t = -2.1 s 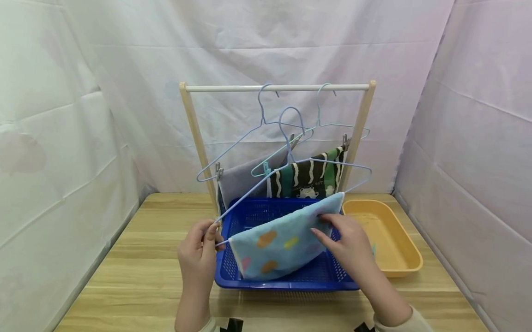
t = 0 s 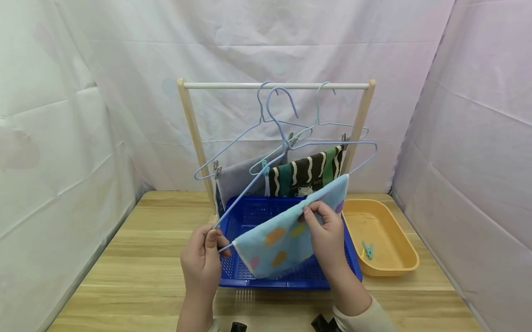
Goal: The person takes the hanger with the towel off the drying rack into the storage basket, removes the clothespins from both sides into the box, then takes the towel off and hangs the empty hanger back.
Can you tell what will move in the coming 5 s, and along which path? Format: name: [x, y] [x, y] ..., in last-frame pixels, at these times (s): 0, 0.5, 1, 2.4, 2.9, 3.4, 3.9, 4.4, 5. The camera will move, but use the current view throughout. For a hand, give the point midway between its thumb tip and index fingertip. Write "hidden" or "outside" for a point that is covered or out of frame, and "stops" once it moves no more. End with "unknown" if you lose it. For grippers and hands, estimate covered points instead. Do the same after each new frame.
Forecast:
light blue polka-dot towel: [287, 236] [279, 236] [280, 232] [290, 225] [288, 225] [281, 225] [276, 222] [288, 245] [290, 251]
blue wire hanger: [289, 166] [279, 169] [275, 166] [253, 171] [249, 171] [245, 170] [241, 166] [230, 156] [230, 156]
left hand: [216, 234] [208, 229] [204, 223] [185, 226] [181, 225] [180, 225] [176, 221] [168, 220] [166, 221]
right hand: [305, 211] [300, 222] [307, 233] [327, 241] [328, 249] [327, 249] [326, 249] [326, 253] [320, 255]

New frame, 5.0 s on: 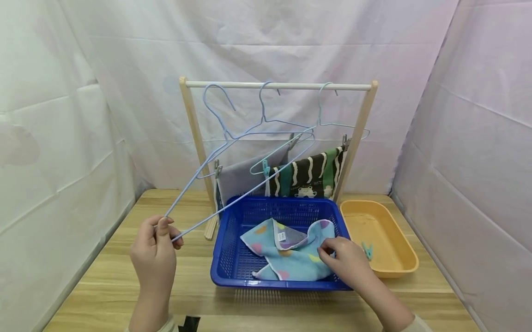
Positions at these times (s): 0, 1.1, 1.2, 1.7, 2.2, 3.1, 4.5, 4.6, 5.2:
blue wire hanger: [231, 156] [200, 151] [193, 150] [164, 145] [169, 141] [198, 126] [218, 138] [217, 138] [213, 137]
left hand: [166, 220] [116, 215] [109, 215] [88, 217] [100, 204] [132, 173] [162, 177] [163, 179] [163, 182]
right hand: [320, 255] [314, 257] [314, 256] [307, 253] [295, 248] [297, 243] [298, 249] [298, 249] [302, 250]

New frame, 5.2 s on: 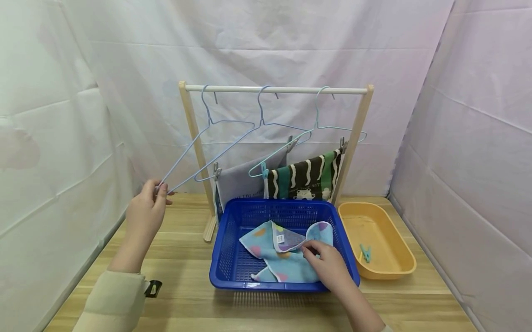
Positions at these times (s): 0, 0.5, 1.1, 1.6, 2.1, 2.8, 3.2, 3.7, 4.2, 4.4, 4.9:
blue wire hanger: [259, 139] [259, 139] [259, 139] [259, 139] [259, 139] [260, 139] [259, 140] [253, 132] [245, 122] [241, 122] [226, 124]
gray towel with lettering: [245, 181] [245, 181] [245, 181] [245, 181] [245, 181] [247, 181] [242, 182] [238, 179] [235, 176] [233, 176] [224, 181]
gray clothespin: [291, 143] [291, 143] [291, 143] [291, 143] [291, 143] [289, 141] [286, 143] [282, 137] [279, 127] [278, 126] [269, 129]
gray clothespin: [217, 172] [217, 172] [217, 172] [217, 172] [217, 172] [219, 175] [215, 172] [209, 167] [198, 162] [193, 164] [176, 171]
left hand: [163, 184] [151, 180] [173, 175] [194, 171] [201, 168] [215, 174] [208, 170] [200, 163] [187, 160] [181, 161] [163, 166]
right hand: [301, 251] [302, 248] [298, 242] [297, 239] [293, 240] [285, 245] stops

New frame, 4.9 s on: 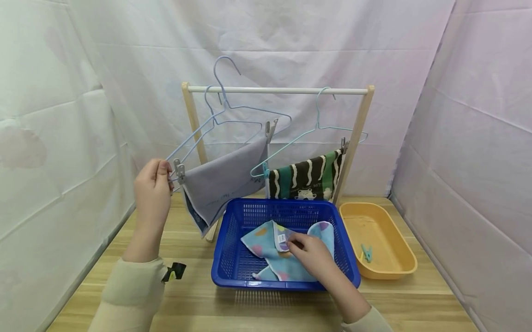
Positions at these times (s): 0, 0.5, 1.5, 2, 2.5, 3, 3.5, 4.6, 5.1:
blue wire hanger: [228, 125] [210, 128] [184, 134] [202, 138] [232, 140] [263, 145] [276, 153] [285, 186] [289, 196]
gray towel with lettering: [225, 181] [215, 184] [195, 194] [202, 199] [230, 198] [256, 206] [268, 213] [277, 242] [281, 249]
gray clothespin: [270, 129] [258, 128] [241, 134] [258, 144] [288, 150] [318, 158] [329, 164] [338, 195] [344, 205]
gray clothespin: [179, 171] [162, 175] [130, 186] [140, 186] [166, 186] [193, 187] [210, 195] [217, 235] [219, 245]
left hand: [166, 166] [147, 170] [111, 179] [124, 179] [149, 179] [177, 180] [195, 187] [202, 228] [204, 238]
right hand: [287, 247] [287, 247] [292, 242] [297, 237] [306, 232] [312, 228] [328, 223] [348, 209] [349, 204]

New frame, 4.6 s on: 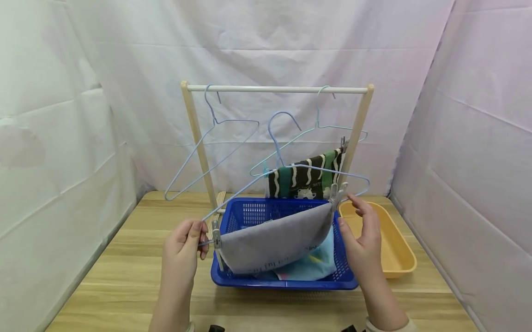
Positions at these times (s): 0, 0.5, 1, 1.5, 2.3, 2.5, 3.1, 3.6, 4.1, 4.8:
blue wire hanger: [284, 185] [287, 195] [287, 199] [287, 199] [292, 195] [291, 194] [282, 187] [285, 185] [284, 178] [281, 174]
gray clothespin: [338, 194] [344, 204] [347, 211] [345, 213] [343, 222] [343, 220] [349, 217] [353, 221] [358, 226] [363, 231]
gray clothespin: [216, 234] [218, 244] [218, 246] [216, 244] [216, 232] [214, 230] [211, 228] [214, 223] [217, 217] [220, 216]
left hand: [202, 228] [204, 237] [203, 239] [202, 236] [203, 224] [202, 222] [199, 220] [201, 215] [203, 209] [207, 208]
right hand: [347, 208] [348, 203] [350, 214] [347, 208] [350, 224] [349, 224] [366, 226] [371, 231] stops

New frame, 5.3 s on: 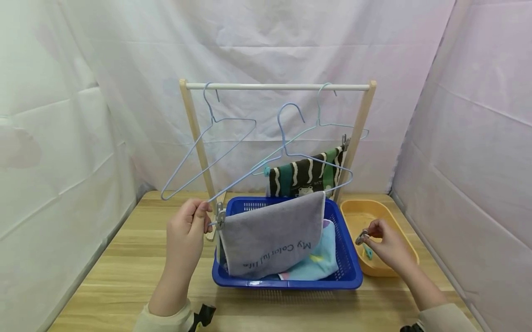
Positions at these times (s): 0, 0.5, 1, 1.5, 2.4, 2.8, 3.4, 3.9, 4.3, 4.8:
blue wire hanger: [283, 173] [286, 175] [289, 176] [289, 176] [292, 170] [294, 170] [301, 173] [307, 176] [311, 176] [317, 178]
gray towel with lettering: [274, 236] [275, 236] [276, 237] [277, 237] [279, 233] [281, 233] [282, 237] [279, 243] [278, 246] [281, 248]
gray clothespin: [220, 217] [222, 218] [223, 217] [225, 216] [228, 213] [232, 213] [239, 217] [243, 219] [247, 220] [252, 221]
left hand: [207, 208] [210, 209] [212, 208] [213, 207] [216, 204] [219, 204] [227, 210] [232, 213] [236, 212] [241, 214]
right hand: [368, 236] [365, 235] [363, 234] [362, 228] [345, 219] [325, 216] [294, 221] [279, 223] [268, 223] [259, 220]

